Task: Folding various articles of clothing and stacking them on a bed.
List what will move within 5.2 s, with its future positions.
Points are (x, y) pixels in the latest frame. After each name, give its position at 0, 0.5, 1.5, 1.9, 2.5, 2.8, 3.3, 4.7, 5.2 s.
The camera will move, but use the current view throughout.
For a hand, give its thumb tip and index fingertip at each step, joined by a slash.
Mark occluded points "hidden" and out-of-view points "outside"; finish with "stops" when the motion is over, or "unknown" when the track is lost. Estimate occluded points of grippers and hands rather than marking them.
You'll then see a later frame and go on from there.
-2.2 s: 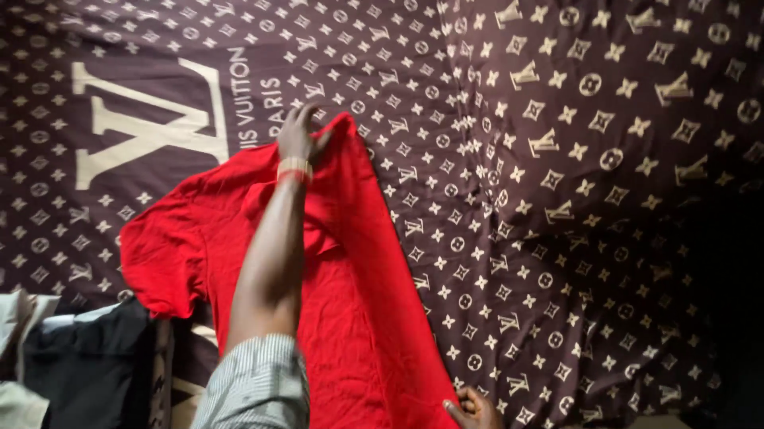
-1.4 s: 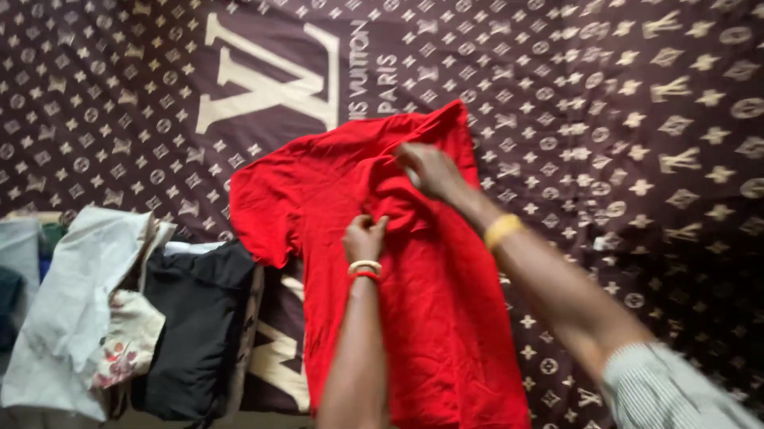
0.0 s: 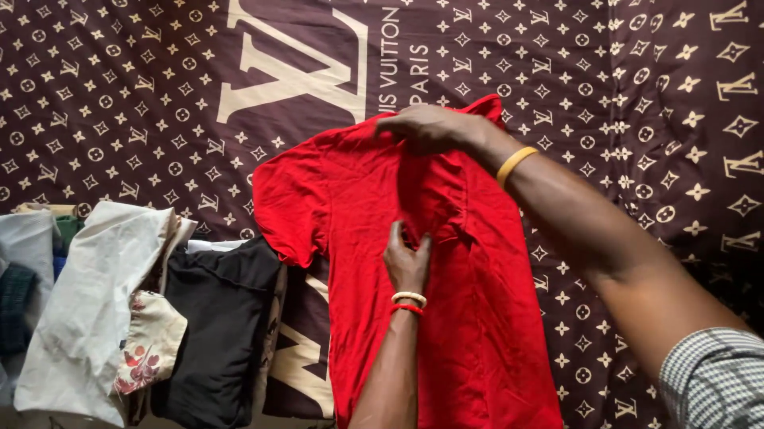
red T-shirt: (424, 272) (410, 267) (407, 275) (409, 284) (407, 271) (413, 283) (448, 264) (461, 257) (457, 255)
left hand: (427, 232)/(407, 225) (489, 226)/(473, 204) (348, 413)/(316, 398) (355, 412)/(334, 414) outside/(349, 418) outside/(370, 411) outside/(433, 388) unknown
right hand: (406, 143)/(381, 136) (494, 132)/(476, 117) (509, 362)/(533, 324) (313, 242)/(298, 215) (255, 217)/(246, 214) (310, 193)/(294, 192) (450, 168)/(430, 143) (458, 136)/(466, 117) (490, 136)/(499, 113)

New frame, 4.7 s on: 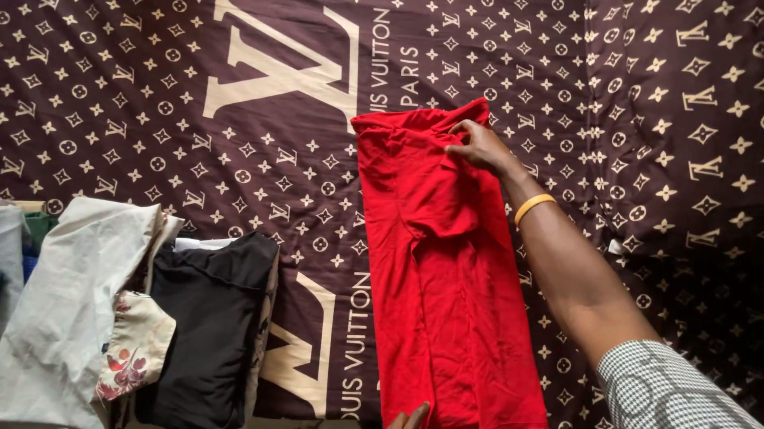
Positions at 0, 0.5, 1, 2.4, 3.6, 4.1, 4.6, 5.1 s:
red T-shirt: (448, 268) (443, 266) (439, 271) (440, 266) (445, 258) (440, 244) (445, 258) (443, 249)
right hand: (445, 151)/(453, 133) (475, 152)/(484, 131) (457, 165)/(469, 147) (525, 426)/(538, 420) (427, 219)/(444, 180) (445, 159)/(468, 120) (491, 216)/(510, 187) (519, 388)/(527, 377)

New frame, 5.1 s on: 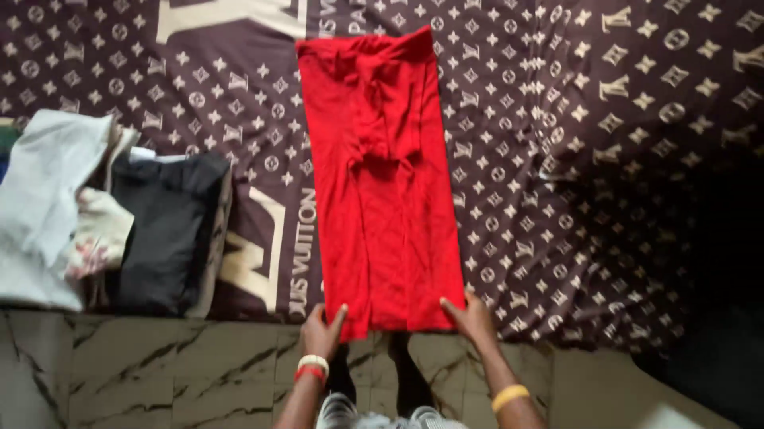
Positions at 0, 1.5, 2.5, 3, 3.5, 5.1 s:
red T-shirt: (382, 185) (393, 210) (391, 226) (390, 219) (381, 199) (373, 151)
left hand: (344, 310)/(332, 311) (340, 354)/(353, 341) (341, 350)/(348, 334) (331, 324)/(342, 304) (331, 282)/(334, 270) (297, 117)/(306, 107)
right hand: (442, 300)/(453, 295) (462, 339)/(467, 314) (495, 327)/(474, 312) (490, 301)/(470, 286) (472, 263)/(461, 253) (436, 102)/(431, 99)

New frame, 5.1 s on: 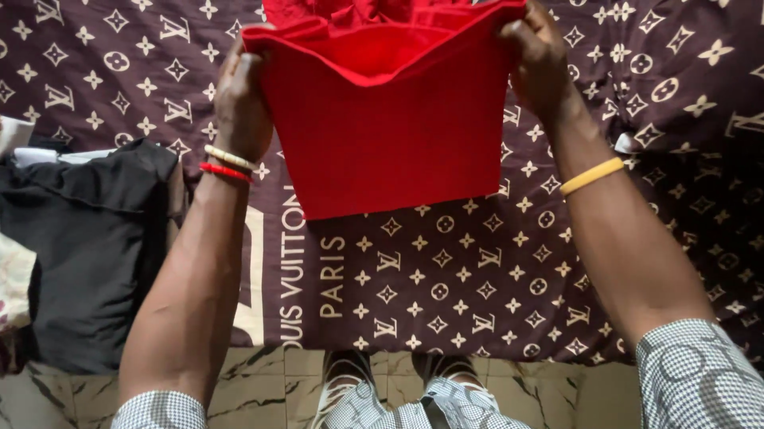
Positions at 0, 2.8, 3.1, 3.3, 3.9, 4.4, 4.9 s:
red T-shirt: (388, 113) (405, 67) (404, 63) (403, 60) (397, 104) (397, 131) (395, 128)
left hand: (257, 55)/(273, 34) outside outside outside (309, 104)/(303, 86) (320, 187)/(323, 168) (358, 145)/(334, 117)
right hand: (506, 35)/(498, 29) outside unknown

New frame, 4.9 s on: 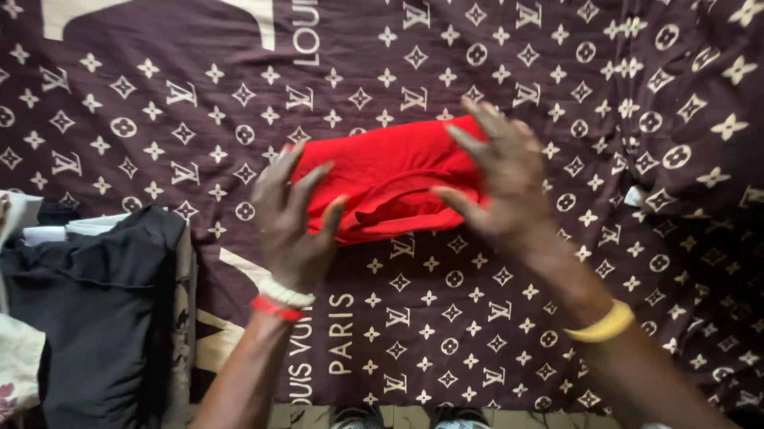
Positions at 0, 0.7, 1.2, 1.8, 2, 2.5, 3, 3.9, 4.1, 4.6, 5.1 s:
red T-shirt: (388, 181) (387, 174) (385, 182) (394, 298) (388, 375) outside outside outside outside outside outside
left hand: (351, 201)/(325, 173) (342, 170)/(300, 131) (321, 206)/(281, 190) (291, 394)/(272, 330) outside outside outside outside outside outside outside
right hand: (432, 200)/(445, 141) (436, 155)/(459, 101) (455, 161)/(463, 150) (504, 282)/(497, 219) (515, 388)/(503, 292) outside outside outside outside outside outside

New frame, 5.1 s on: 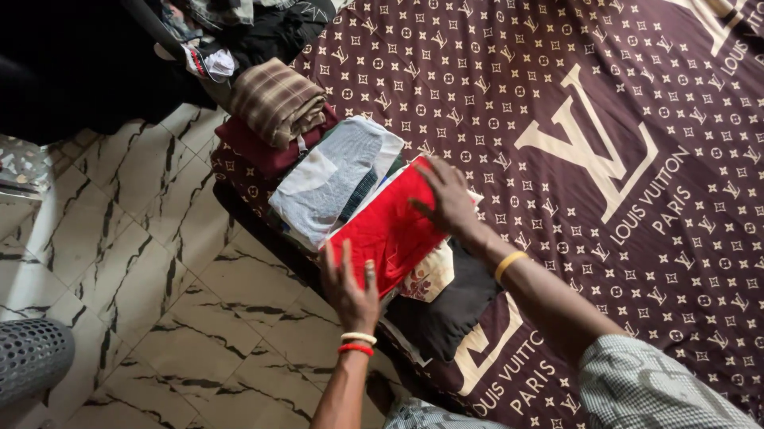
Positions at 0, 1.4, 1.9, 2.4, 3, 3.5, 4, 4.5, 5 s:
red T-shirt: (392, 229) (470, 199) stops
left hand: (370, 260)/(338, 240) outside/(324, 376) outside outside outside outside outside outside outside
right hand: (411, 199)/(420, 162) (435, 357)/(416, 311) outside outside outside outside outside outside outside

